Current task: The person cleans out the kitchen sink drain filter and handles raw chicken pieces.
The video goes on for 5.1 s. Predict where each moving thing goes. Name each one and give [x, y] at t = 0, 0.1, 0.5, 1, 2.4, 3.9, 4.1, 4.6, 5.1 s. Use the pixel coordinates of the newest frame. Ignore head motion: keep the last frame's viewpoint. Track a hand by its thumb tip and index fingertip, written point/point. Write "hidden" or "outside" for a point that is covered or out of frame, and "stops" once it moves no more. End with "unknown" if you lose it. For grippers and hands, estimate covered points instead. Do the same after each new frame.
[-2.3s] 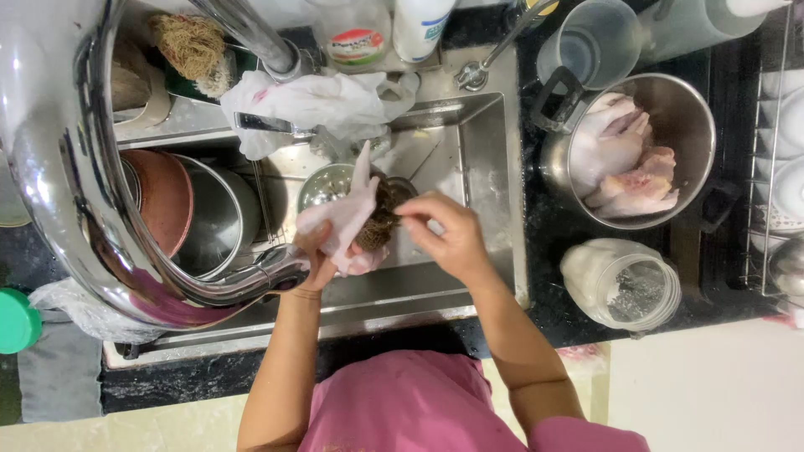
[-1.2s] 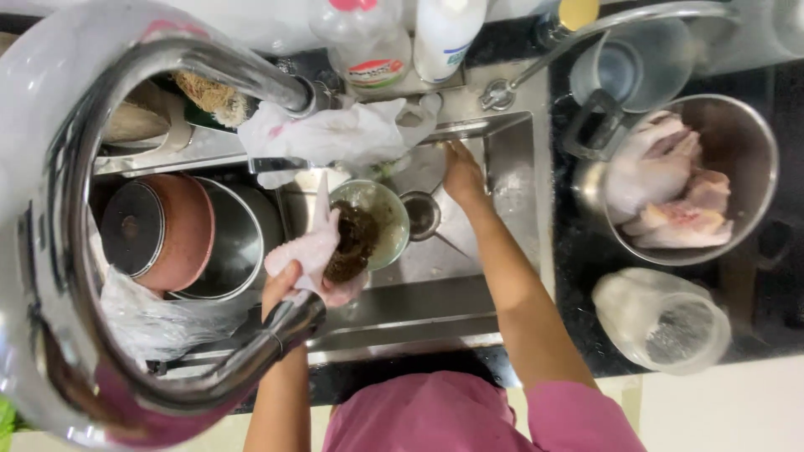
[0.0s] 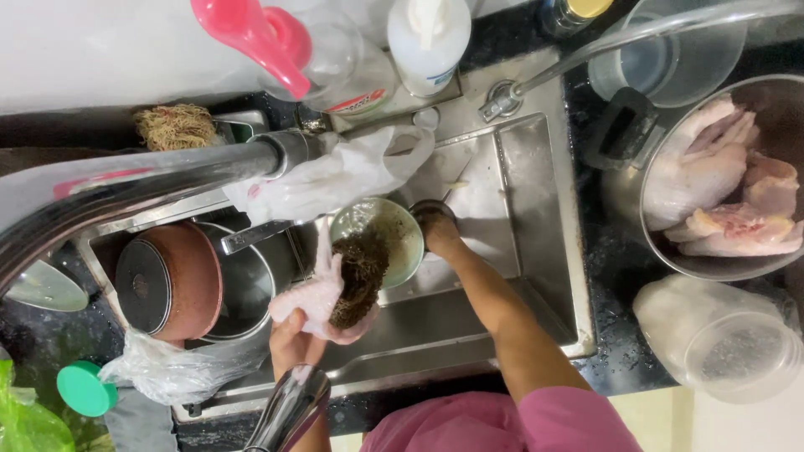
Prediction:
raw chicken piece with wing: [318, 295] [319, 294] [318, 295] [318, 296] [313, 308] [332, 352] [330, 357] [341, 322] [339, 318]
brown mesh scrubber: [359, 276] [359, 275] [358, 275] [359, 278] [355, 286] [399, 285] [471, 272] [533, 228] [435, 133]
left hand: [294, 314]/[312, 288] [297, 313]/[314, 289] [295, 315]/[316, 288] [295, 319]/[316, 293] [293, 334]/[308, 307] [305, 388]/[336, 333] [308, 395]/[333, 339] [304, 346]/[324, 323] [307, 347]/[317, 337]
right hand: [421, 228]/[418, 223] [421, 228]/[416, 219] [421, 227]/[422, 225] [425, 229]/[429, 232] [435, 234]/[428, 224] [410, 314]/[395, 274] [490, 314]/[477, 264] [545, 266]/[559, 212] [446, 172]/[430, 141]

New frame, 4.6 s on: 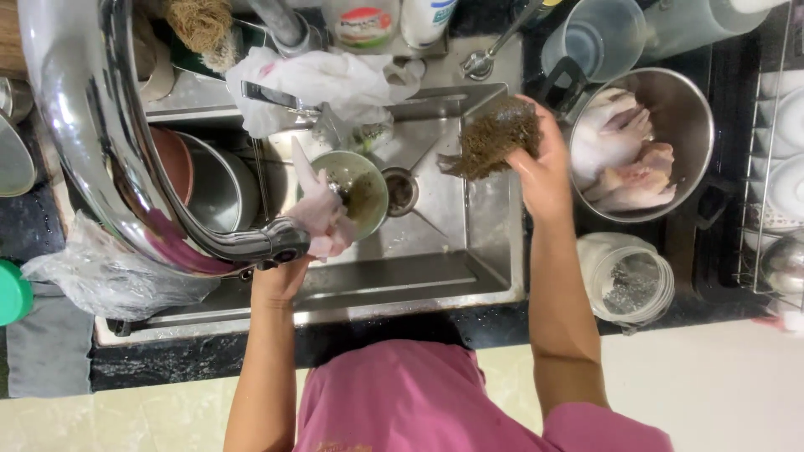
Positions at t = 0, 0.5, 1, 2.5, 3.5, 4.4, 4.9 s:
raw chicken piece with wing: [322, 213] [318, 217] [298, 210] [198, 241] [106, 298] [155, 309] [138, 312]
brown mesh scrubber: [495, 138] [420, 74] [424, 82] stops
mint green pan with black handle: [349, 195] [349, 195] [349, 195] [349, 195] [363, 189] [375, 222] [359, 229]
left hand: [286, 226]/[305, 217] [284, 237]/[294, 234] [272, 235]/[282, 222] [176, 269]/[210, 247] [84, 327]/[109, 280] [147, 331]/[173, 295] [136, 333]/[166, 311]
right hand: [504, 147]/[517, 97] [428, 98]/[421, 61] [434, 128]/[439, 85] [285, 248]/[282, 253] [330, 246]/[333, 249] [414, 248]/[419, 234] [352, 221]/[351, 212]

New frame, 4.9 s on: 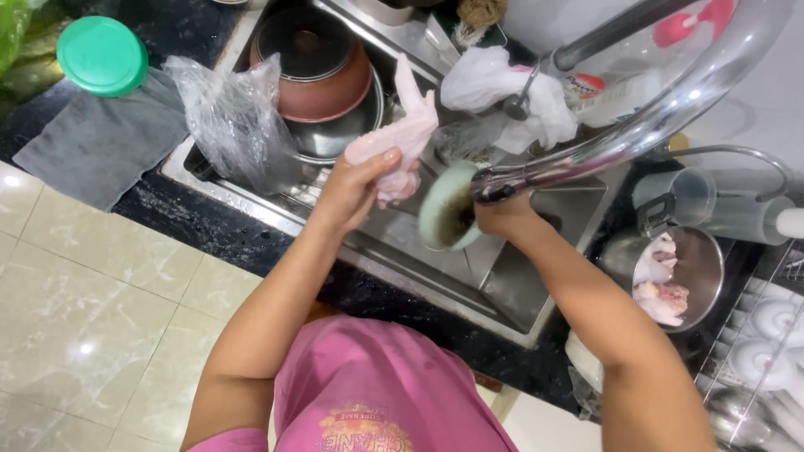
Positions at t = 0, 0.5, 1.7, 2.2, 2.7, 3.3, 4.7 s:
raw chicken piece with wing: [400, 138] [413, 140] [418, 208] [426, 212] [450, 217] [441, 212] [208, 205]
mint green pan with black handle: [452, 207] [453, 220] [428, 208] [432, 210] [449, 196] [432, 190] [208, 189]
left hand: [393, 152]/[408, 154] [404, 140]/[418, 133] [408, 193]/[405, 168] [410, 194]/[399, 180] [413, 190]/[449, 187] [398, 185]/[432, 175] [194, 198]/[170, 185]
right hand: [481, 195]/[478, 189] [513, 253]/[514, 253] [464, 278]/[475, 255] [483, 276]/[489, 247] [512, 258]/[507, 230] [503, 253]/[492, 230] [305, 228]/[291, 200]

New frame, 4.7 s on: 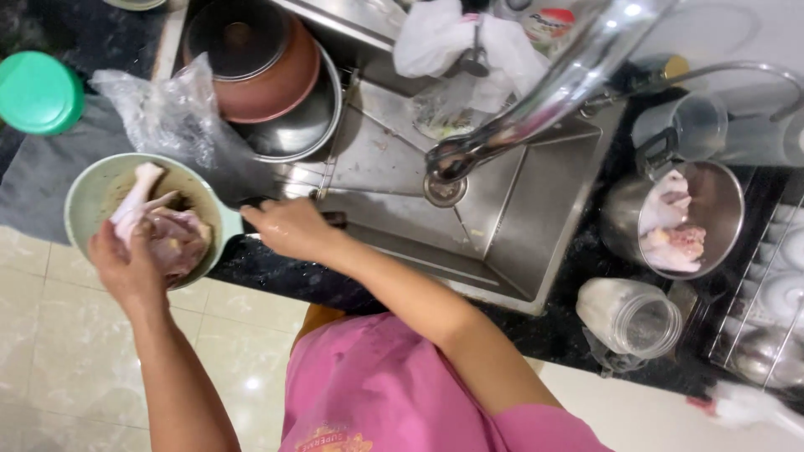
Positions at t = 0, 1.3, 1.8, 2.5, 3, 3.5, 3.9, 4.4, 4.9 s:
raw chicken piece with wing: [161, 232] [236, 170] stops
mint green pan with black handle: [146, 221] [223, 154] stops
small clear plastic bag of food scraps: [455, 109] [455, 109] [455, 109] [442, 103] [450, 99] [438, 108] [450, 104] [445, 104] [443, 100]
left hand: [144, 229]/[115, 220] [344, 210]/[334, 197] [413, 163]/[411, 156] [434, 105]/[431, 106] [438, 88]/[427, 91] [417, 94]/[413, 91] [434, 87]/[426, 91] [430, 94]/[425, 88] [428, 91]/[425, 81]
right hand: [267, 238]/[245, 211] [438, 179]/[433, 166] [422, 180]/[421, 180] [428, 182]/[424, 183] [426, 183]/[427, 184] [433, 196]/[431, 189] [433, 207]/[429, 207] [442, 209]/[439, 208] [450, 223]/[447, 221]

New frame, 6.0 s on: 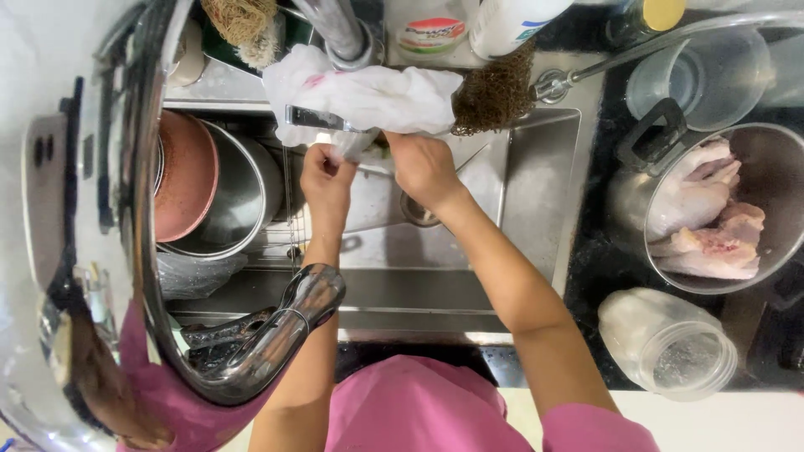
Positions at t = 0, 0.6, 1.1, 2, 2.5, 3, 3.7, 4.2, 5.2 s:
left hand: [350, 160]/[342, 159] [360, 172]/[342, 152] [380, 200]/[399, 176] [374, 205]/[404, 175] [376, 205]/[403, 174] [377, 205]/[405, 175] [375, 202]/[403, 177] [375, 212]/[400, 189] [376, 209]/[401, 181]
right hand: [400, 152]/[383, 125] [399, 187]/[385, 185] [435, 192]/[420, 181] [421, 203]/[422, 197] [421, 205]/[418, 198] [425, 207]/[420, 200] [437, 187]/[436, 181] [420, 201]/[419, 190] [420, 207]/[427, 190]

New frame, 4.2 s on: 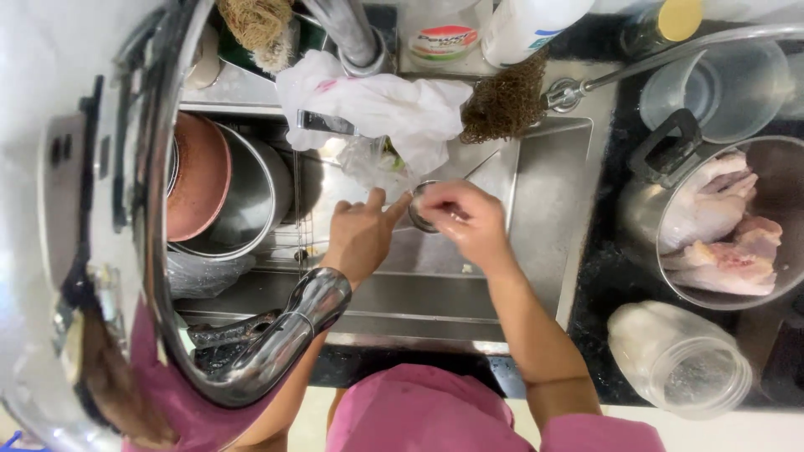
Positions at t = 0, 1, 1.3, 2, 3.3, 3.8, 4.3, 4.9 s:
left hand: [379, 219]/[405, 198] [380, 216]/[406, 190] [378, 219]/[405, 190] [378, 217]/[403, 191] [376, 225]/[401, 194] [375, 225]/[405, 196] [383, 221]/[391, 208] [389, 219]/[402, 202]
right hand: [425, 210]/[424, 199] [422, 214]/[429, 197] [419, 211]/[424, 205] [443, 205]/[442, 201] [462, 259]/[461, 257] [396, 200]/[403, 196] [384, 188]/[373, 172] [398, 186]/[379, 167]

